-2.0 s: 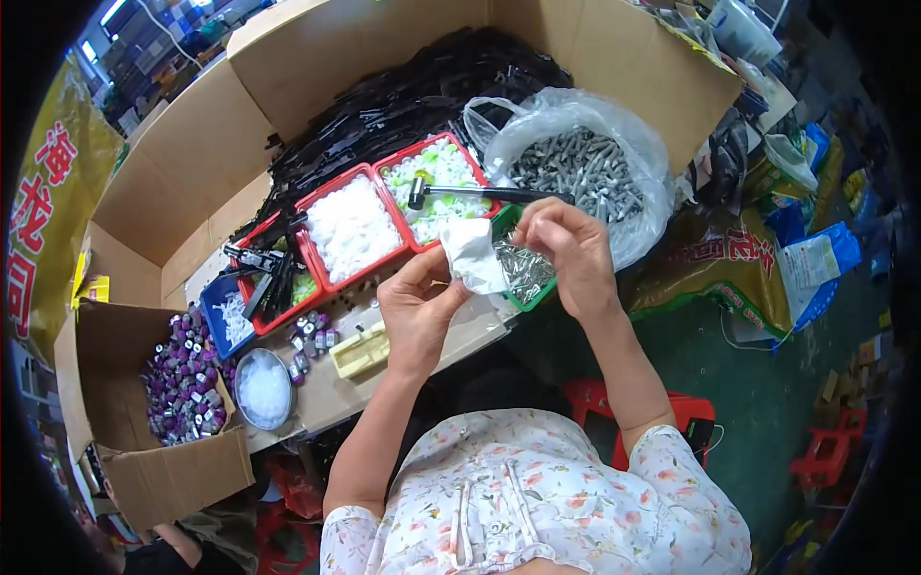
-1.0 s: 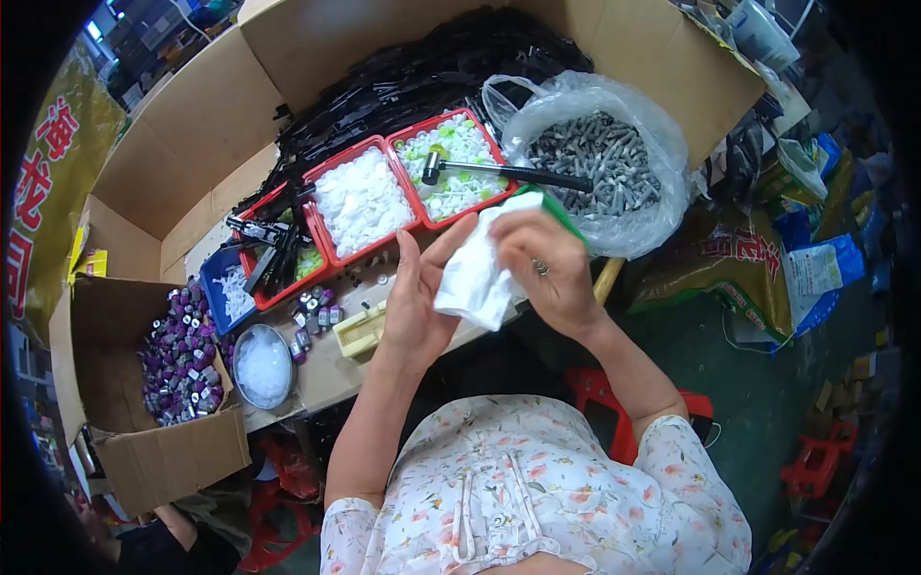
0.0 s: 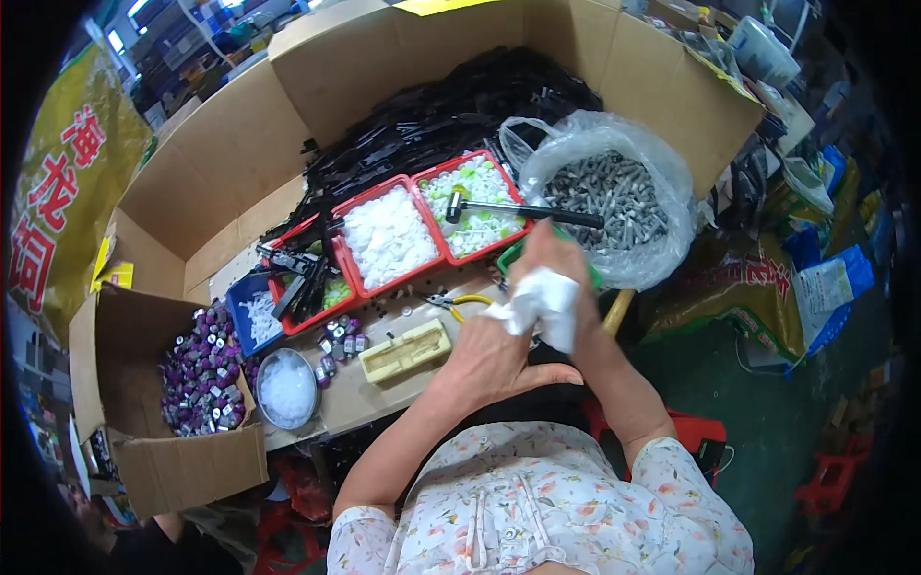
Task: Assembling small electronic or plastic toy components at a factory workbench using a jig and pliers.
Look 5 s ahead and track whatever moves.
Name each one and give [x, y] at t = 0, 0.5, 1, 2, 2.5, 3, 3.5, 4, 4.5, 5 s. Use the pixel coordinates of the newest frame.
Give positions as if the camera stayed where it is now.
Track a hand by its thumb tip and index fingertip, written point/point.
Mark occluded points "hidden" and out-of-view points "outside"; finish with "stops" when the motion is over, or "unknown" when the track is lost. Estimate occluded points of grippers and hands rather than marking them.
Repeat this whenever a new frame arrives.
white tissue: [544, 305] [461, 285] [506, 344] hidden hidden hidden hidden hidden hidden hidden
long black plastic housing: hidden hidden hidden hidden [300, 287] [269, 294] [358, 355] [363, 357] stops
left hand: [573, 381]/[537, 309] [523, 304]/[529, 275] [506, 317]/[524, 310] [458, 362]/[453, 340] [311, 308]/[303, 296] [274, 309]/[264, 289] [365, 360]/[373, 357] [369, 373]/[361, 365] [370, 378]/[360, 356] [352, 373]/[332, 328]
right hand: [547, 228]/[533, 261] [500, 278]/[495, 286] [505, 357]/[483, 294] [695, 207]/[688, 196] [744, 205]/[744, 189] [696, 173]/[687, 160] [429, 356]/[406, 350] [439, 358]/[422, 350] [420, 348]/[402, 341] [381, 334]/[378, 331]

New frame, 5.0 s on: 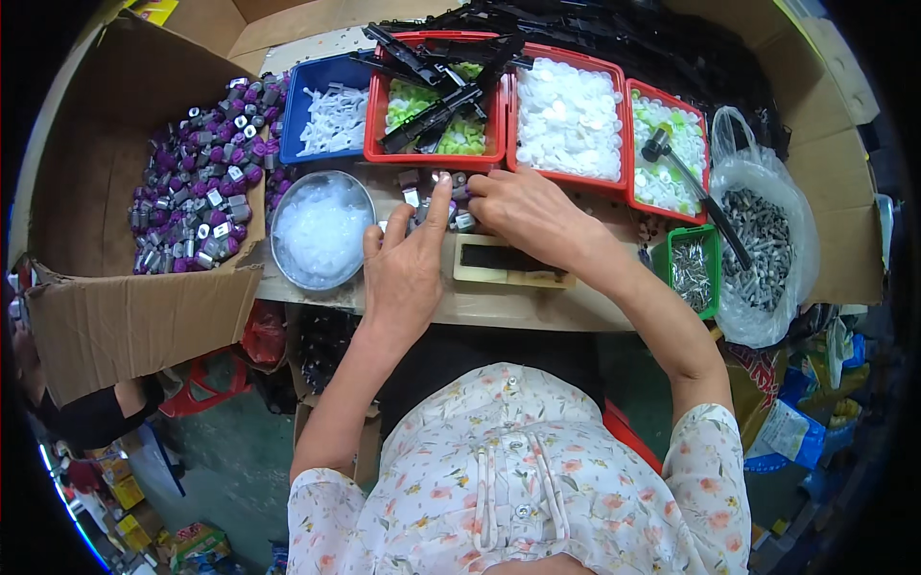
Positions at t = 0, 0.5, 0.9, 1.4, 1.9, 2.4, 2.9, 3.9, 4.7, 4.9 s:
small motor with purple cap: [463, 220] [462, 222] [475, 221] [485, 257] stops
small green gear: hidden hidden hidden hidden hidden hidden hidden [522, 218] [523, 244] [527, 260]
thin metal axle pin: hidden hidden hidden hidden hidden hidden hidden [554, 240] [534, 247] [537, 258]
left hand: [424, 246]/[440, 181] [426, 243]/[441, 177] [458, 231]/[480, 208] [478, 266]/[475, 242] [463, 278]/[468, 253] [466, 275]/[472, 250] [455, 129]/[453, 132] [516, 220]/[528, 218] [516, 257]/[525, 240] [522, 267]/[527, 251]
right hand: [488, 218]/[484, 211] [484, 216]/[490, 212] [481, 244]/[474, 202] [506, 271]/[499, 243] [490, 268]/[489, 248] [653, 258]/[656, 243] [682, 270]/[686, 265] [571, 252]/[572, 235] [548, 264]/[548, 248] [549, 268]/[551, 253]

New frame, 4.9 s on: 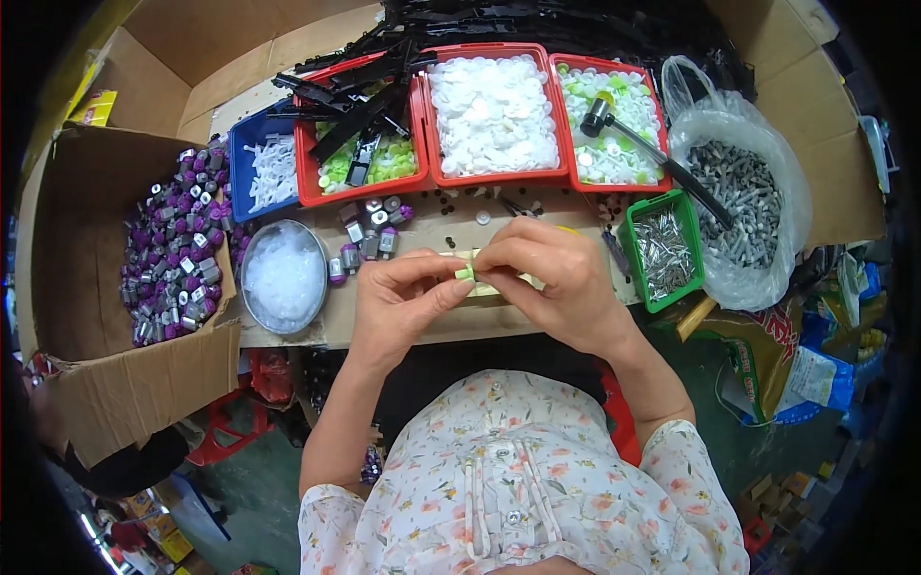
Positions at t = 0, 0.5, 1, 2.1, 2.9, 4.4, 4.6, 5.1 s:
long black plastic housing: [464, 272] [464, 272] [464, 272] [454, 280] [456, 283] [485, 270] stops
small green gear: [465, 273] [471, 269] [459, 299] [451, 276] [449, 277] hidden hidden hidden
thin metal axle pin: [472, 270] [475, 272] [460, 296] hidden hidden hidden hidden hidden
thin metal axle pin: hidden hidden hidden hidden hidden hidden [599, 243] [490, 242]
left hand: [462, 281]/[467, 262] [463, 281]/[476, 278] [460, 309]/[454, 274] [454, 308]/[450, 284] [455, 306]/[451, 284] [470, 224]/[471, 225] [468, 223]/[468, 222] [468, 235]/[475, 224]
right hand: [489, 277]/[484, 263] [493, 281]/[493, 269] [474, 301]/[473, 287] [472, 279]/[462, 265] [476, 276]/[461, 266] [646, 249]/[648, 240] [606, 251]/[611, 242] [502, 251]/[509, 248]

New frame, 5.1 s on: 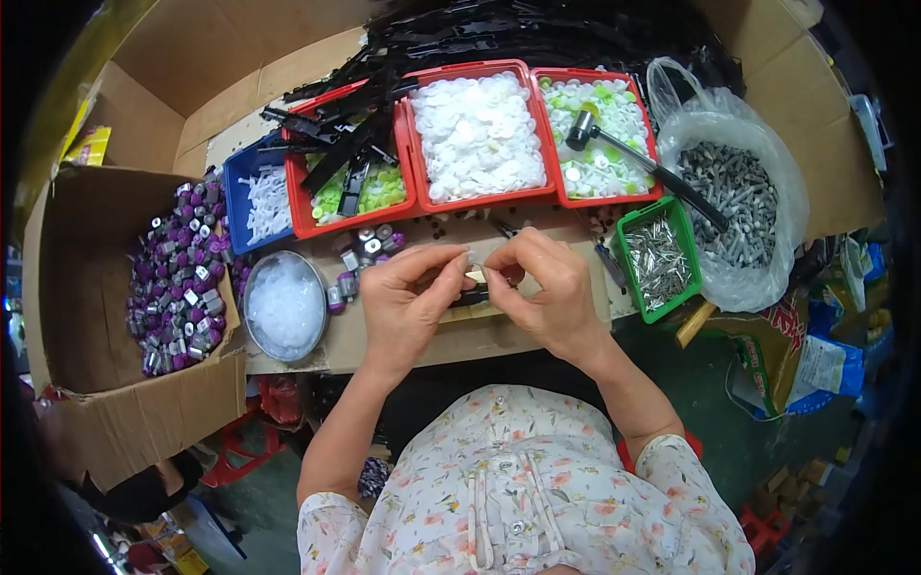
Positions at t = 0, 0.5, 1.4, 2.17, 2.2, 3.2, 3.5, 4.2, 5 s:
long black plastic housing: [473, 295] [473, 295] [473, 295] [450, 298] [448, 299] [453, 295] [450, 293] [455, 290] [487, 290]
small white gear: [471, 259] [467, 268] [461, 278] [450, 295] [450, 295] [455, 296] hidden hidden hidden
left hand: [458, 261]/[465, 249] [456, 278]/[459, 259] [447, 289]/[448, 270] [446, 323]/[432, 290] [444, 325]/[431, 295] [452, 331]/[453, 306] [448, 334]/[450, 307] [454, 324]/[453, 302] [548, 202]/[555, 187]
right hand: [494, 274]/[500, 271] [485, 283]/[493, 277] [482, 277]/[482, 264] [470, 305]/[464, 296] [469, 304]/[464, 295] [476, 301]/[463, 287] [480, 307]/[463, 295] [485, 297]/[471, 287] [671, 252]/[672, 248]

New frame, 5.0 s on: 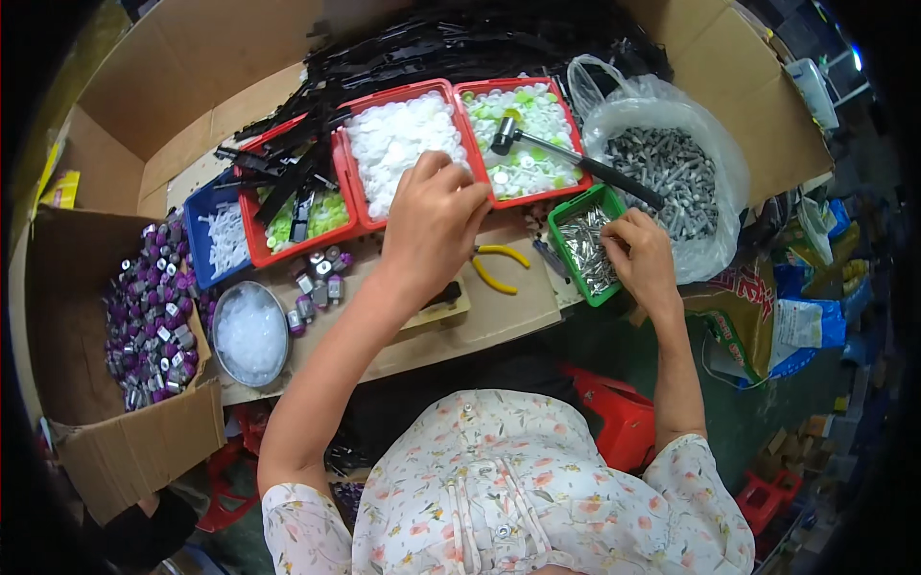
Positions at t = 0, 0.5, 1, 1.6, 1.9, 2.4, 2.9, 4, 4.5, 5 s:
long black plastic housing: [443, 295] [443, 295] [443, 295] [443, 295] [443, 295] [443, 295] [417, 300] [398, 307] stops
small white gear: hidden hidden [475, 222] [455, 243] [452, 261] [438, 285] [423, 298] [410, 303] [413, 299] hidden
thin metal axle pin: hidden hidden [491, 230] [462, 246] [456, 263] [441, 287] hidden hidden hidden hidden
left hand: [477, 204]/[482, 189] [510, 166]/[514, 165] [470, 227]/[471, 212] [451, 261]/[451, 242] [446, 275]/[448, 259] [447, 302]/[434, 269] [412, 326]/[399, 302] [414, 337]/[410, 320] stops
right hand: [611, 235]/[612, 231] [597, 235]/[599, 228] [506, 235]/[508, 227] [475, 256]/[473, 245] [476, 262]/[472, 249] [453, 290]/[450, 277] [442, 300]/[436, 289] [433, 306]/[423, 297] [434, 303]/[414, 286] [429, 316]/[411, 304]

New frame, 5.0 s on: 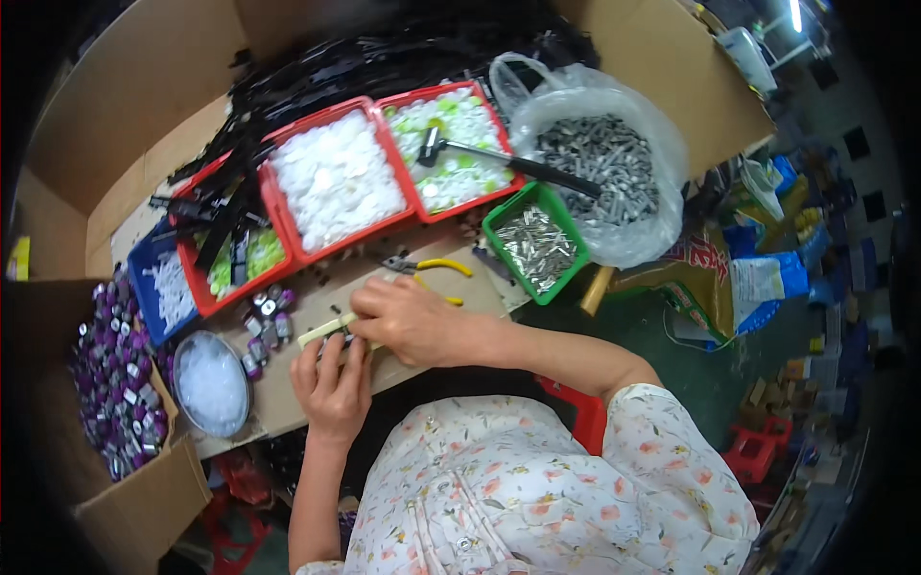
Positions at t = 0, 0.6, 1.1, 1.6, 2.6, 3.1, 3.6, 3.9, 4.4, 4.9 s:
small white plastic rod: hidden hidden hidden hidden [188, 346] [202, 366] [301, 344] [315, 339] [335, 339] [351, 331]
small gray plunger piece: hidden hidden [632, 157] [623, 160] [544, 172] [466, 221] [352, 328] [353, 330] [344, 333] [368, 327]
left hand: [365, 357]/[359, 341] [357, 352]/[345, 334] [185, 294]/[179, 282] [185, 277]/[179, 265] [189, 355]/[183, 351] [208, 370]/[204, 363] [309, 354]/[298, 338] [322, 354]/[312, 337] [330, 349]/[321, 334] [346, 342]/[339, 331]
right hand: [380, 338]/[361, 329] [624, 208]/[626, 201] [624, 159]/[627, 153] [617, 163]/[619, 155] [553, 177]/[553, 166] [474, 227]/[465, 217] [362, 338]/[356, 322] [366, 339]/[355, 322] [378, 347]/[359, 325] [393, 342]/[382, 315]

